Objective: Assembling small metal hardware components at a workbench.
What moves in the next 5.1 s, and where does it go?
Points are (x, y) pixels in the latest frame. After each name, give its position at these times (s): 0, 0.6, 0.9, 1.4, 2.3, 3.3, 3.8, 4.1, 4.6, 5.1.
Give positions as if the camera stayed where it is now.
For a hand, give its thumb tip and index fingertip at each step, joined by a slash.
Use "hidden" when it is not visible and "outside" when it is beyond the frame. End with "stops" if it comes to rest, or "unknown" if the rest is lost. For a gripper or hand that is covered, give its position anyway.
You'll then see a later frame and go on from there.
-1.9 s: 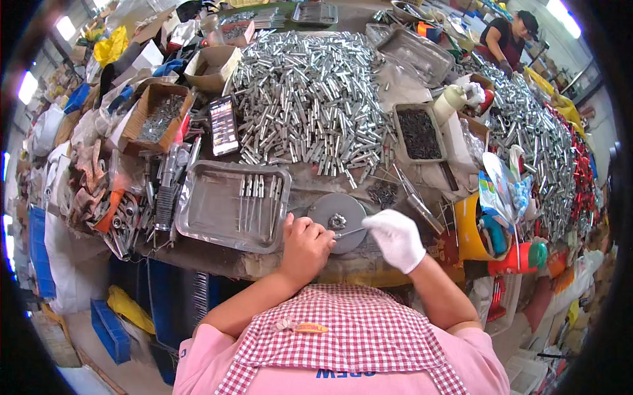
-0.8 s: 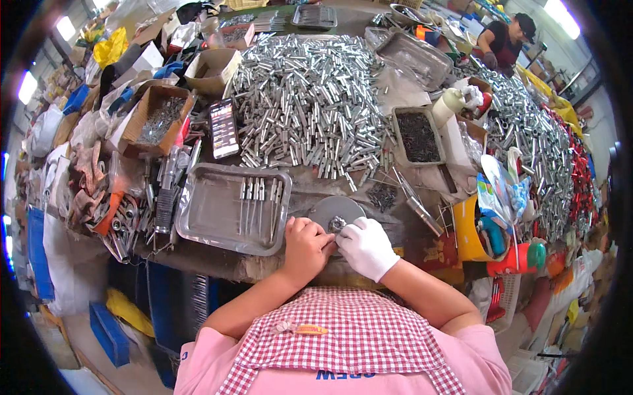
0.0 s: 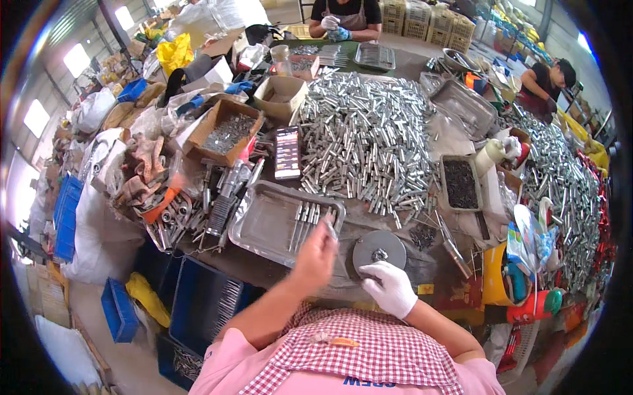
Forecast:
silver sleeve with thin rod attached: (331, 231) (296, 224) (286, 219) (288, 220) (295, 222) stops
silver metal sleeve: hidden hidden hidden hidden hidden (407, 206) (372, 259) (371, 258) (369, 270) (378, 273)
thin steel rod: hidden hidden hidden hidden hidden (420, 216) (404, 241) (392, 260) (385, 271) (387, 276)
left hand: (334, 242)/(330, 221) (299, 213)/(297, 209) (287, 207)/(286, 203) (315, 217)/(295, 221) (362, 254)/(353, 248) (396, 222)/(399, 217) (366, 262)/(370, 252) (367, 263)/(368, 253) (372, 273)/(373, 265) (373, 277)/(376, 270)
right hand: (364, 283)/(363, 272) (412, 277)/(412, 270) (420, 267)/(422, 259) (430, 261)/(432, 252) (363, 297)/(361, 264) (431, 220)/(432, 221) (408, 276)/(413, 273) (400, 267)/(399, 259) (393, 276)/(394, 271) (388, 280)/(391, 277)

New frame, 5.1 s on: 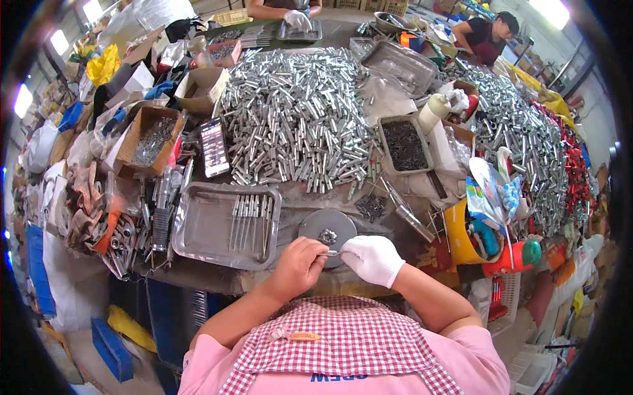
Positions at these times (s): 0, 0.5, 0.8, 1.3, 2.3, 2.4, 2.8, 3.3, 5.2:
silver metal sleeve: (329, 254) (320, 248) (324, 251) (327, 250) hidden hidden hidden (331, 251) (230, 205)
thin steel rod: (340, 254) (342, 243) (338, 249) (334, 249) hidden hidden hidden (339, 250) (226, 230)
left hand: (325, 258)/(326, 250) (318, 252)/(315, 246) (321, 254)/(319, 249) (325, 255)/(323, 249) (325, 253)/(323, 248) (323, 253)/(322, 248) (320, 253)/(320, 247) (333, 255)/(332, 247) (305, 177)/(296, 169)
right hand: (343, 258)/(346, 255) (361, 204)/(364, 205) (361, 212)/(363, 211) (340, 252)/(338, 247) (332, 264)/(333, 258) (331, 262)/(330, 254) (335, 259)/(330, 250) (346, 252)/(344, 244) (391, 186)/(392, 185)

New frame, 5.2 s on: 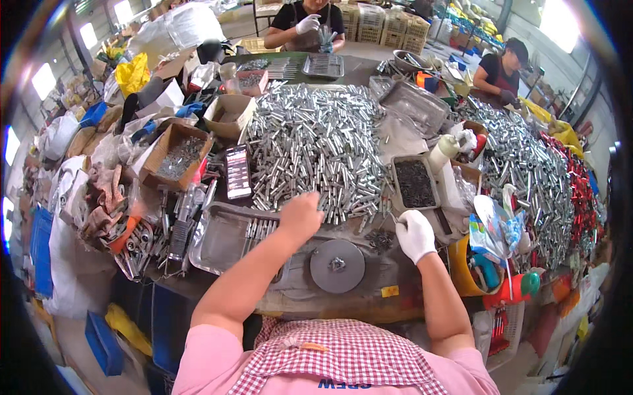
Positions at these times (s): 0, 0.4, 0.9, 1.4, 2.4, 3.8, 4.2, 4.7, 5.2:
silver metal sleeve: hidden hidden (333, 243) (337, 268) (330, 276) stops
thin steel rod: (394, 217) (382, 238) (356, 260) (352, 268) (354, 270) hidden hidden hidden (351, 275)
left hand: (322, 210)/(314, 202) (320, 204)/(320, 204) (331, 244)/(329, 239) (334, 271)/(332, 266) (328, 280)/(325, 274) (333, 282)/(331, 278) (330, 286)/(330, 281) stops
right hand: (400, 224)/(402, 223) (390, 246)/(391, 242) (365, 266)/(363, 260) (363, 272)/(361, 267) (381, 231)/(382, 227) (341, 284)/(345, 281) (338, 283)/(342, 281) (338, 290)/(339, 284) (373, 273)/(375, 261)

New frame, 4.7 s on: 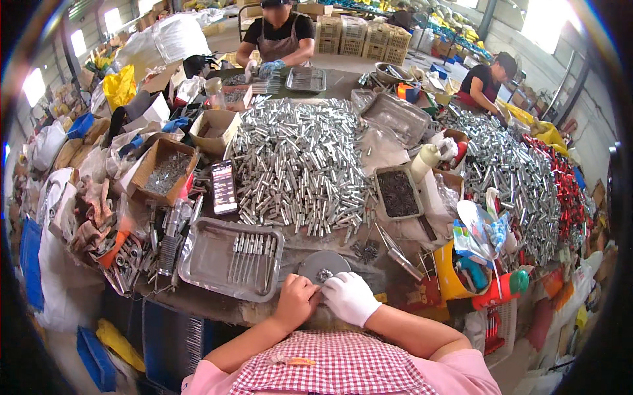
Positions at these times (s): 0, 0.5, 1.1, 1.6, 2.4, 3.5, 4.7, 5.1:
silver metal sleeve: (319, 289) (319, 290) (320, 293) (321, 294) (323, 295) (235, 243) hidden (234, 240)
thin steel rod: hidden (339, 284) hidden hidden (332, 295) (229, 267) hidden (229, 263)
thin steel rod: hidden hidden hidden hidden hidden (384, 236) (354, 258) (349, 263)
thick steel cylinder tool: (405, 264) (405, 264) (338, 297) (343, 297) (402, 277) stops
left hand: (320, 294)/(319, 289) (317, 295)/(314, 291) (319, 295)/(318, 289) (319, 292)/(319, 288) (327, 300)/(325, 295) (237, 245)/(230, 244) (287, 203)/(284, 198) (310, 261)/(325, 252)
right hand: (327, 300)/(328, 294) (360, 281)/(362, 270) (349, 313)/(350, 287) (352, 313)/(352, 291) (339, 300)/(335, 290) (392, 236)/(395, 233) (364, 263)/(365, 258) (356, 268)/(354, 262)

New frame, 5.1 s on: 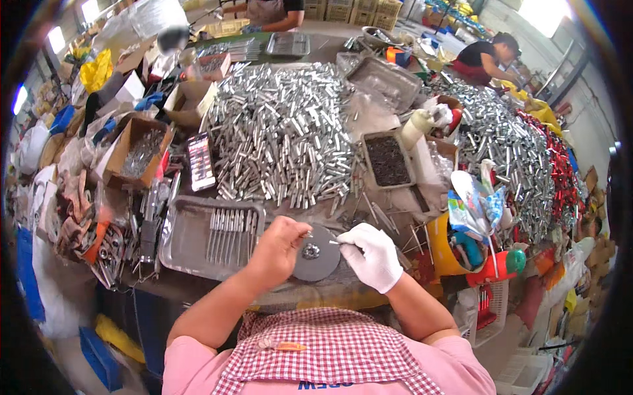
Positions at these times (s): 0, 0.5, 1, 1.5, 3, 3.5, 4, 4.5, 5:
silver metal sleeve: (308, 235) (309, 262) (312, 267) (305, 263) (306, 268) (307, 268) (307, 268) (200, 222) (209, 222)
thin steel rod: (335, 242) (328, 260) (330, 266) (325, 256) hidden hidden (320, 266) (221, 255) (206, 251)
left hand: (293, 241)/(309, 230) (309, 268)/(312, 255) (313, 271)/(312, 261) (306, 269)/(305, 263) (308, 275)/(307, 269) (310, 273)/(308, 268) (306, 270)/(301, 264) (208, 233)/(203, 214) (214, 227)/(207, 225)
right hand: (344, 248)/(341, 241) (339, 262)/(338, 257) (339, 268)/(339, 264) (341, 246)/(342, 233) (317, 275)/(322, 274) (318, 282)/(318, 274) (330, 269)/(326, 262) (360, 221)/(362, 212) (374, 208)/(379, 207)

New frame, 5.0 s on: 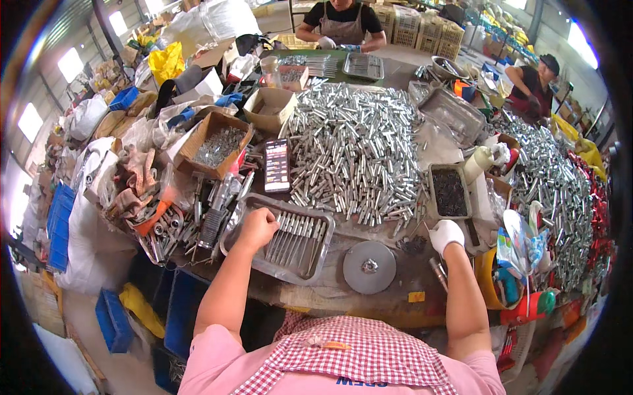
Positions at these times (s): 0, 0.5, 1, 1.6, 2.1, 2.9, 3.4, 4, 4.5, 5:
thin steel rod: (427, 227) (433, 234) hidden hidden hidden (389, 271) (390, 282) (383, 280) (390, 277) (376, 282)
left hand: (278, 225)/(271, 222) (298, 213)/(290, 212) (300, 186)/(281, 165) (314, 184)/(297, 164) (353, 184)/(351, 176) (370, 276)/(375, 267) (371, 285)/(375, 277) (368, 286)/(371, 278) (363, 286)/(363, 278) (363, 285)/(365, 278)
right hand: (431, 233)/(435, 233) (449, 247)/(448, 246) (406, 283)/(408, 271) (411, 281)/(409, 277) (405, 285)/(403, 276) (396, 276)/(396, 270) (396, 285)/(396, 282) (391, 282)/(392, 273) (402, 235)/(401, 236) (378, 287)/(376, 281)

